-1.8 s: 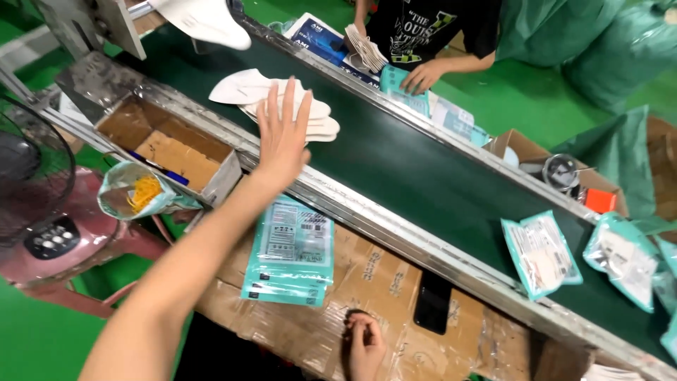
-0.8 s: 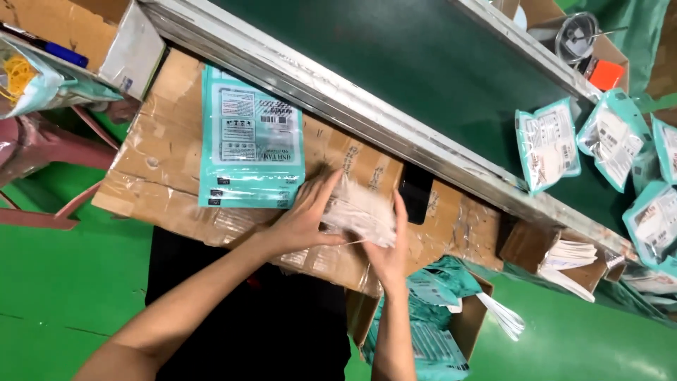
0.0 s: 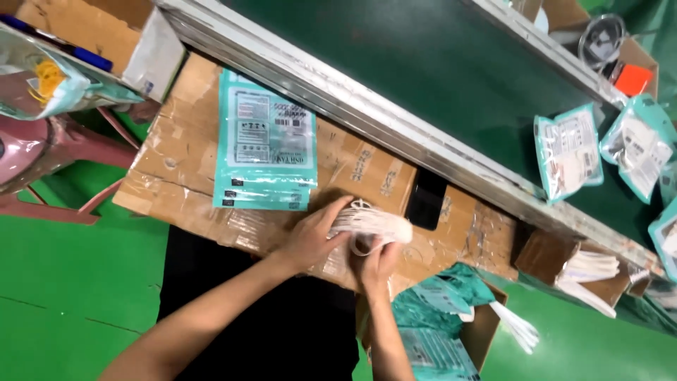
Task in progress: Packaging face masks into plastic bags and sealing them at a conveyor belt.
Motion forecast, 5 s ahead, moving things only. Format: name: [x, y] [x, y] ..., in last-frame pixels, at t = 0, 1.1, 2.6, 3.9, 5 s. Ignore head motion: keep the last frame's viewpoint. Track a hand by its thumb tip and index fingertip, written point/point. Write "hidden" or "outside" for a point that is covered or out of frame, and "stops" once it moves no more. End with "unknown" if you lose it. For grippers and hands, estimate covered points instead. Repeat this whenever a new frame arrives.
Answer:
stack of white face masks: [372, 224] [313, 228] hidden hidden hidden
teal plastic mask bag: [268, 135] [315, 171] [337, 228] [606, 233] [610, 193]
stack of white face masks: hidden outside outside outside [379, 227]
left hand: [345, 233]/[346, 198] [311, 216]/[317, 205] [335, 226]/[333, 212] [302, 40]/outside [362, 256]/[353, 181]
right hand: [377, 236]/[388, 219] [330, 207]/[339, 202] [373, 227]/[381, 212] [578, 267]/[574, 252] [364, 234]/[415, 199]

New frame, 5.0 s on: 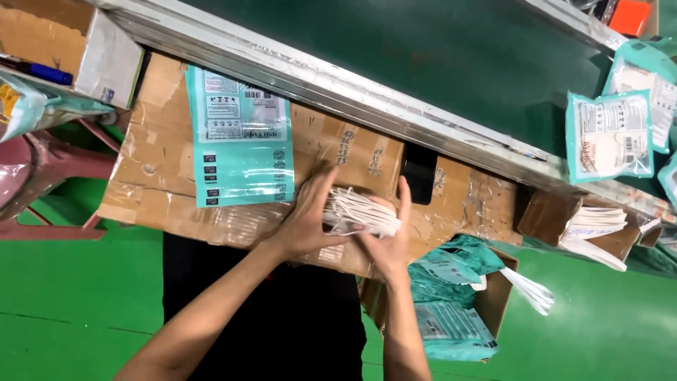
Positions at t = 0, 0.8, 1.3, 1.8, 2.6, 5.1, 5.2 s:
stack of white face masks: [362, 213] [358, 205] [308, 176] [289, 209] [299, 191] hidden hidden
teal plastic mask bag: [241, 127] [241, 127] [220, 117] [237, 146] [279, 147] [288, 250] [278, 266]
left hand: [353, 244]/[335, 169] [341, 224]/[334, 176] [237, 143]/[242, 136] [267, 185]/[267, 177] [284, 191]/[284, 174] [295, 264]/[291, 257] [271, 256]/[268, 246]
right hand: [352, 221]/[401, 179] [373, 216]/[383, 195] [350, 165]/[350, 153] [311, 185]/[317, 180] [334, 200]/[326, 188] [341, 222]/[342, 220] [346, 226]/[347, 222]

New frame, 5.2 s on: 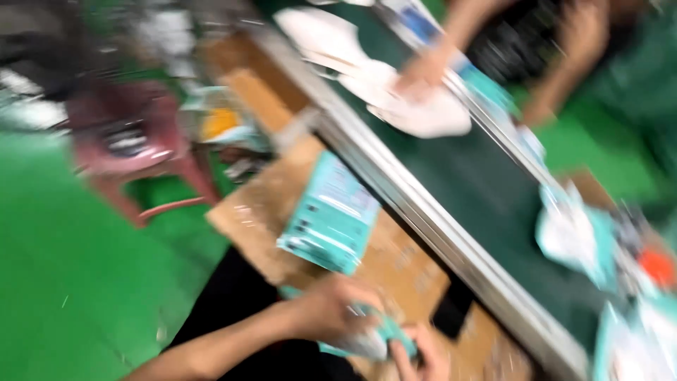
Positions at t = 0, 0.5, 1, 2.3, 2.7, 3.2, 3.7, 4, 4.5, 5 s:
teal plastic mask bag: [360, 333] [487, 334] hidden hidden hidden hidden hidden hidden hidden hidden
pile of empty teal bags: [331, 215] [331, 215] [349, 234] stops
stack of white face masks: hidden hidden [351, 68] [351, 68] [351, 68] [351, 68] [380, 108] [404, 120] [435, 344] [404, 331]
teal plastic mask bag: [334, 207] [334, 207] [349, 225] [342, 224] stops
left hand: [378, 317]/[374, 309] [352, 262]/[363, 254] [322, 234]/[320, 208] [317, 201]/[316, 186] [307, 212]/[310, 203] [377, 220]/[387, 201] [396, 169]/[420, 119] [427, 149]/[434, 142] [408, 352]/[434, 278] [394, 347]/[407, 287]
right hand: [401, 341]/[403, 338] [497, 372]/[496, 365] [392, 301]/[401, 285] [381, 250]/[396, 236] [406, 279]/[403, 261] [401, 282]/[396, 262] [403, 287]/[399, 267] [407, 290]/[407, 275] [419, 346]/[443, 329] [392, 339]/[435, 325]

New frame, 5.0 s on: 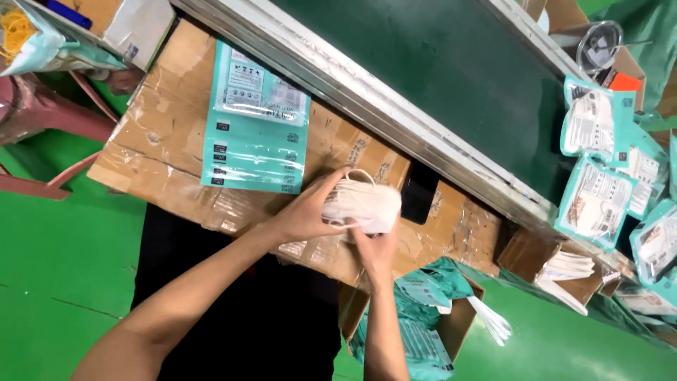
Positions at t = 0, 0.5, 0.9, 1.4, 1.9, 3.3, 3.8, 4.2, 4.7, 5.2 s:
stack of white face masks: [362, 205] [360, 211] [359, 174] [313, 193] [325, 216] hidden hidden hidden hidden hidden
teal plastic mask bag: [260, 102] [260, 102] [265, 92] [284, 116] [338, 153] [331, 232] [334, 222] [495, 191] hidden hidden
stack of white face masks: hidden hidden hidden hidden hidden hidden outside outside outside [375, 231]
left hand: [350, 233]/[348, 165] [333, 215]/[332, 171] [263, 116]/[267, 113] [292, 164]/[293, 160] [290, 201]/[277, 167] [298, 203]/[296, 199] [328, 216]/[327, 208] [323, 63]/outside [343, 12]/outside [348, 259]/[356, 172]
right hand: [348, 223]/[390, 192] [368, 225]/[376, 208] [378, 181]/[388, 167] [331, 180]/[329, 173] [351, 196]/[353, 186] [394, 208]/[395, 208] [365, 212]/[367, 206] [490, 231]/[504, 216] [434, 213]/[450, 193] [367, 243]/[414, 196]

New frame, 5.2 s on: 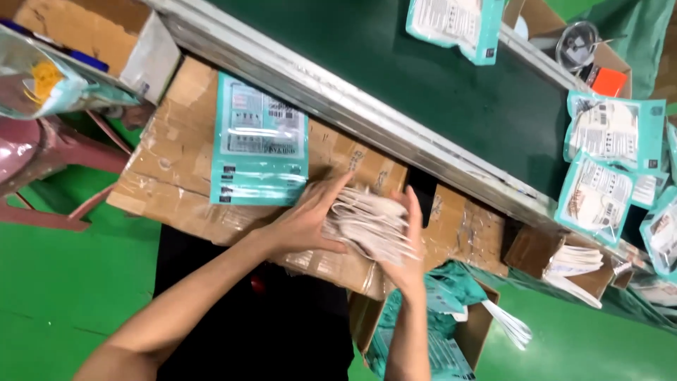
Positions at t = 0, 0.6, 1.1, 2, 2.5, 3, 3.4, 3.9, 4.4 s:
stack of white face masks: [368, 222] [371, 222] [363, 226] [300, 208] [319, 217] [320, 176] [315, 188] [306, 256] [316, 275]
teal plastic mask bag: [261, 131] [261, 131] [261, 131] [264, 141] [335, 159] [318, 153] [321, 183] [310, 242] [319, 260]
left hand: [348, 255]/[352, 172] [359, 252]/[356, 185] [350, 240]/[345, 187] [290, 182]/[288, 174] [286, 196]/[261, 163] [308, 205]/[306, 192] [331, 284]/[340, 268] [283, 232]/[278, 219] [299, 236]/[298, 229]
right hand: [365, 239]/[408, 192] [359, 238]/[402, 196] [352, 239]/[384, 204] [323, 190]/[324, 178] [349, 195]/[353, 188] [326, 211]/[319, 201] [350, 209]/[358, 199] [364, 230]/[375, 215] [360, 226]/[360, 224]

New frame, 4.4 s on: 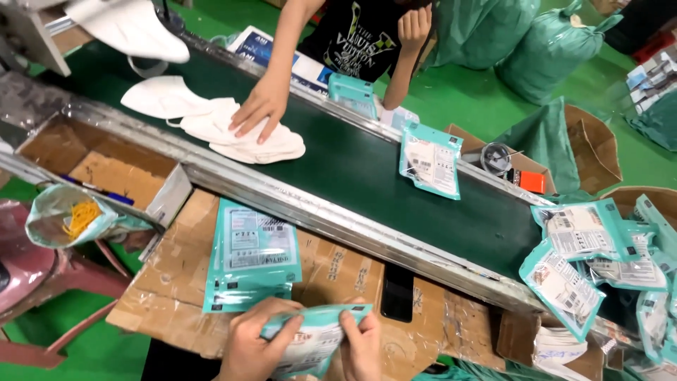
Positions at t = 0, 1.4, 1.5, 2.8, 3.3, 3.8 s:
teal plastic mask bag: [562, 288] [562, 288] [562, 288] [562, 288] [560, 257] hidden
left hand: [296, 317]/[294, 311] [297, 331]/[297, 320] [295, 328]/[295, 319] [265, 314]/[271, 303] [291, 336]/[301, 325] [299, 342]/[301, 326]
right hand: [350, 311]/[349, 309] [317, 344]/[323, 338] [318, 343]/[323, 337] [583, 307]/[618, 294] [587, 296]/[589, 291] [509, 280]/[508, 277]

